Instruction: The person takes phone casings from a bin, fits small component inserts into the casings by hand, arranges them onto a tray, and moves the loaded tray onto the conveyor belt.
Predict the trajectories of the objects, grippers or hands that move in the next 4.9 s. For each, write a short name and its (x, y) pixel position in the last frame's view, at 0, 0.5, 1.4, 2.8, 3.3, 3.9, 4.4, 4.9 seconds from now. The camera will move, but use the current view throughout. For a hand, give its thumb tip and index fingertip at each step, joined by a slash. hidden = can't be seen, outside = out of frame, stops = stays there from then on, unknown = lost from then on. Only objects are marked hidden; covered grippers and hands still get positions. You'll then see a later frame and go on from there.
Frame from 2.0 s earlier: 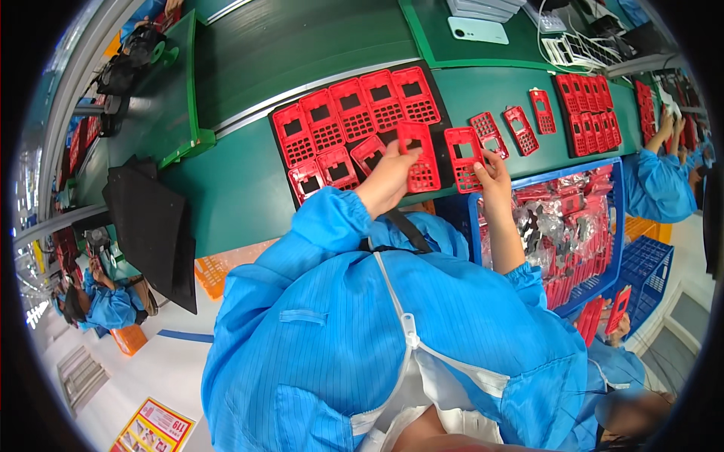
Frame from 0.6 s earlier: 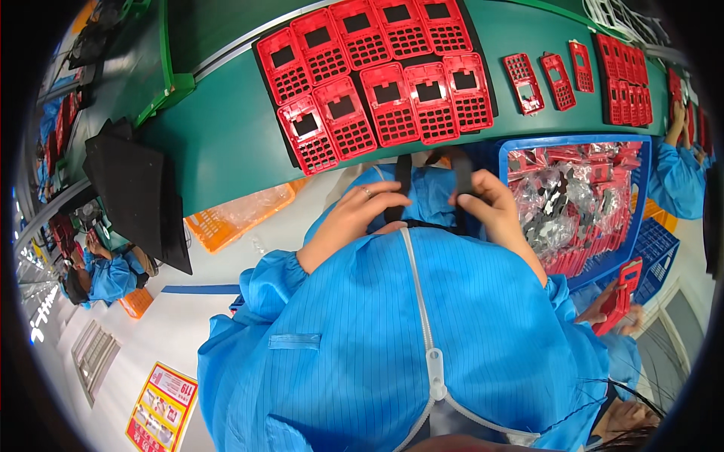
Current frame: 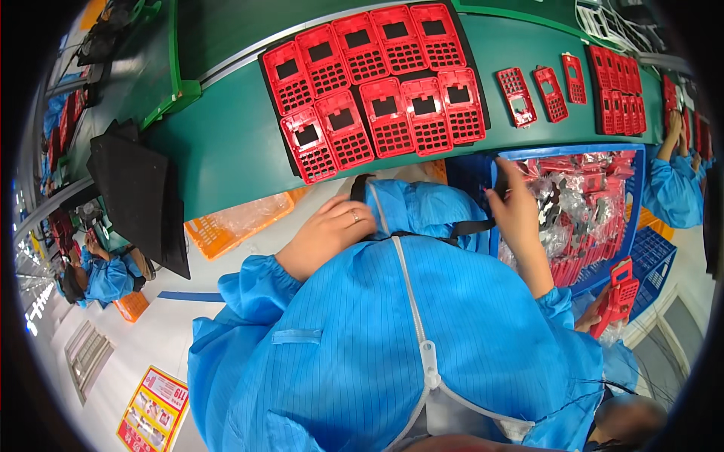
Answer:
black tray loaded with red casings: (373, 90) (373, 90) (369, 83) (395, 102) stops
red phone casing: hidden hidden hidden (312, 219) (312, 219) (312, 219) (311, 209) (307, 269)
left hand: (368, 246)/(363, 228) (313, 249)/(310, 254) (281, 135)/(278, 123) (267, 228)/(267, 221) (331, 311)/(332, 308) (315, 255)/(311, 254) (319, 214)/(306, 214) (317, 282)/(306, 267)
right hand: (492, 192)/(503, 166) (491, 231)/(498, 231) (480, 106)/(485, 95) (414, 192)/(435, 155) (376, 243)/(373, 235) (379, 269)/(379, 256) (364, 239)/(360, 227) (342, 283)/(340, 275)

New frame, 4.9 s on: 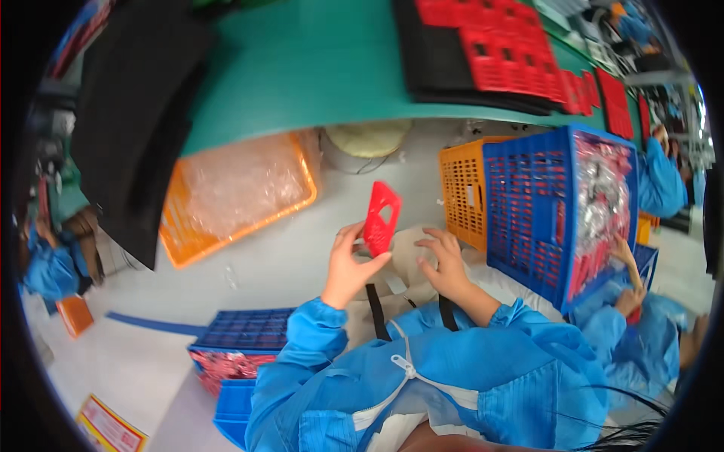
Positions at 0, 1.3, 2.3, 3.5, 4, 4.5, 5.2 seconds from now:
black tray loaded with red casings: (503, 45) outside (673, 117) stops
red phone casing: hidden hidden hidden (676, 128) (676, 128) (677, 123) (675, 110)
left hand: (386, 249)/(366, 217) outside (671, 101)/(667, 96) (681, 98)/(683, 95) (675, 120)/(680, 120) (674, 97)/(678, 93) unknown
right hand: (422, 258)/(421, 244) (636, 54)/(629, 51) (692, 128)/(691, 131) (682, 138)/(682, 138) (685, 122)/(689, 127) (689, 113)/(687, 112) unknown

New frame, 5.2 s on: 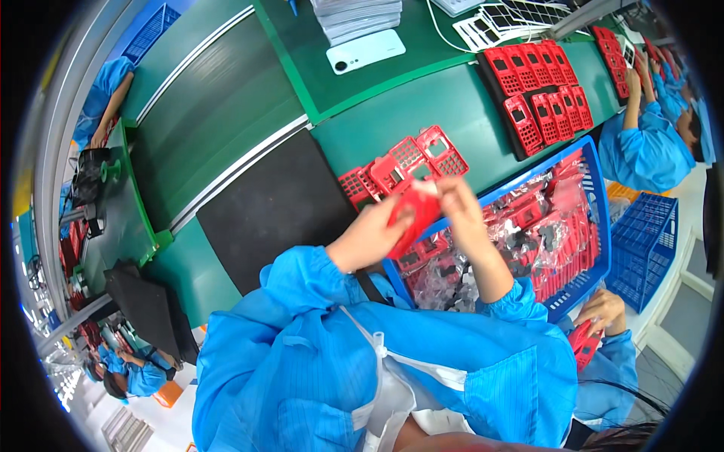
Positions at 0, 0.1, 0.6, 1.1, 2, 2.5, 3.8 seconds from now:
red phone casing: (413, 217) (407, 253) (342, 258) (368, 234) (235, 248) (218, 225) (206, 233)
red phone casing: (390, 177) (390, 177) (398, 185) (387, 219) (251, 233) (223, 230) (224, 225)
red phone casing: hidden hidden hidden hidden (375, 207) (375, 207) (344, 246)
left hand: (410, 212)/(412, 194) (403, 255)/(406, 239) (342, 248)/(348, 233) (380, 228)/(386, 217) (217, 244)/(215, 232) (202, 224)/(191, 211) (321, 269)/(323, 241)
right hand: (442, 193)/(441, 185) (429, 228)/(429, 230) (403, 202)/(409, 185) (411, 237)/(414, 217) (292, 259)/(284, 242) (233, 258)/(219, 242) (354, 264)/(351, 257)

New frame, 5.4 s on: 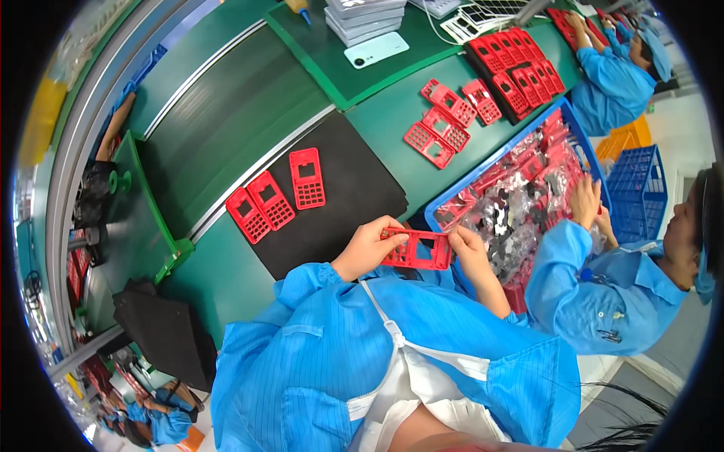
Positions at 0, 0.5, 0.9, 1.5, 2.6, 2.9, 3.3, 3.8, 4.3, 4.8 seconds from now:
red phone casing: (415, 249) (447, 201) (382, 179) (328, 186) stops
red phone casing: (428, 145) (428, 145) (428, 145) (428, 145) (438, 188) (458, 203) (451, 214) (442, 229) (396, 185) (351, 169)
left hand: (405, 238)/(403, 235) (429, 201)/(431, 200) (353, 222)/(337, 199) (286, 231)/(265, 209) (422, 202)/(416, 174) (444, 218)/(433, 193) (442, 229)/(427, 208) (426, 236)/(413, 216) (411, 227)/(376, 193) (303, 246)/(281, 219)
right hand: (448, 232)/(450, 246) (494, 226)/(504, 216) (389, 187)/(391, 158) (374, 174)/(380, 141) (455, 164)/(460, 172) (477, 185)/(472, 207) (510, 206)/(509, 223) (474, 211)/(474, 224) (396, 194)/(400, 169) (356, 213)/(336, 183)

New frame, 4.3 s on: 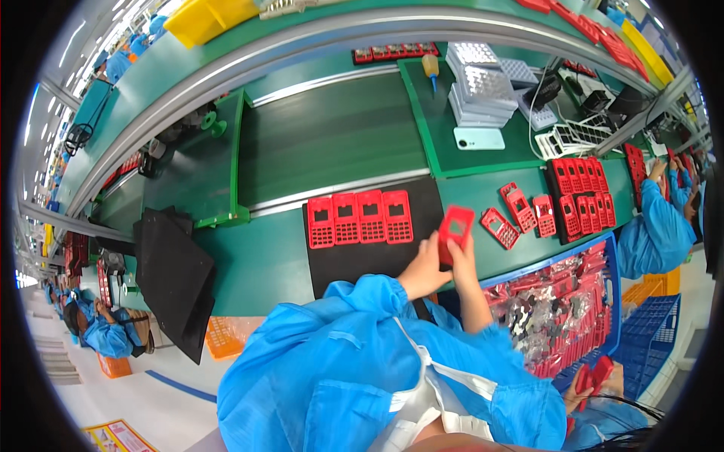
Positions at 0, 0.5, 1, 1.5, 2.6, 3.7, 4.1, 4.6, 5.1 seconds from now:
red phone casing: (455, 234) (429, 205) stops
red phone casing: (499, 227) (499, 227) (499, 229) (469, 266) (332, 286) (327, 264) stops
red phone casing: (518, 207) (518, 207) (518, 207) (518, 207) (518, 207) (489, 196) (420, 278) (433, 295) (444, 295)
red phone casing: (544, 216) (544, 216) (544, 216) (544, 216) (544, 216) (492, 204) (417, 291) (428, 305) (440, 308)
left hand: (453, 271)/(437, 233) (355, 249)/(350, 218) (372, 265)/(361, 235) (465, 293)/(470, 264) (332, 291)/(313, 272) (404, 245)/(394, 217) (432, 272)/(437, 269) (450, 308)/(452, 293) (454, 301)/(459, 290)
right hand: (451, 241)/(461, 224) (412, 243)/(409, 211) (495, 240)/(511, 215) (479, 261)/(482, 247) (488, 243)/(486, 239) (477, 217)/(494, 202) (443, 277)/(447, 257) (467, 278)/(467, 273) (483, 287)/(466, 282)

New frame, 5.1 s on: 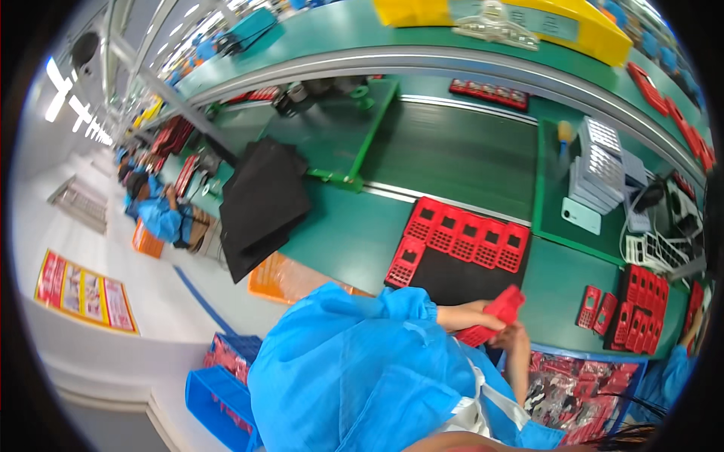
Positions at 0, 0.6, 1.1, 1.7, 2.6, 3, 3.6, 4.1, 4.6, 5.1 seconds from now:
red phone casing: (405, 261) (405, 261) (405, 261) (405, 261) (405, 261) (405, 261) (404, 246) (410, 242) stops
red phone casing: (492, 316) (482, 284) (472, 262) (443, 273) (430, 268) (454, 278) (426, 269) (436, 249) stops
red phone casing: (484, 325) (487, 297) (485, 290) (453, 287) (483, 283) (492, 293) (450, 268) (458, 257) stops
pair of red phone casings: (596, 311) (596, 311) (596, 311) (596, 311) (596, 311) (596, 311) (596, 311) (596, 311) (593, 283) (591, 284)
left hand: (501, 320)/(506, 318) (483, 269)/(493, 268) (481, 261)/(489, 260) (452, 266)/(454, 275) (423, 271)/(439, 273) (448, 268)/(449, 262) (408, 286)/(423, 250) (417, 269)/(427, 239) (475, 274)/(488, 251) (522, 289)/(536, 271)
right hand: (524, 328)/(511, 321) (504, 312)/(486, 304) (501, 317)/(491, 314) (445, 304)/(458, 285) (494, 287)/(492, 274) (489, 305)/(506, 286) (441, 297)/(442, 266) (467, 284)/(481, 263) (581, 290)/(600, 287) (584, 291)/(596, 297)

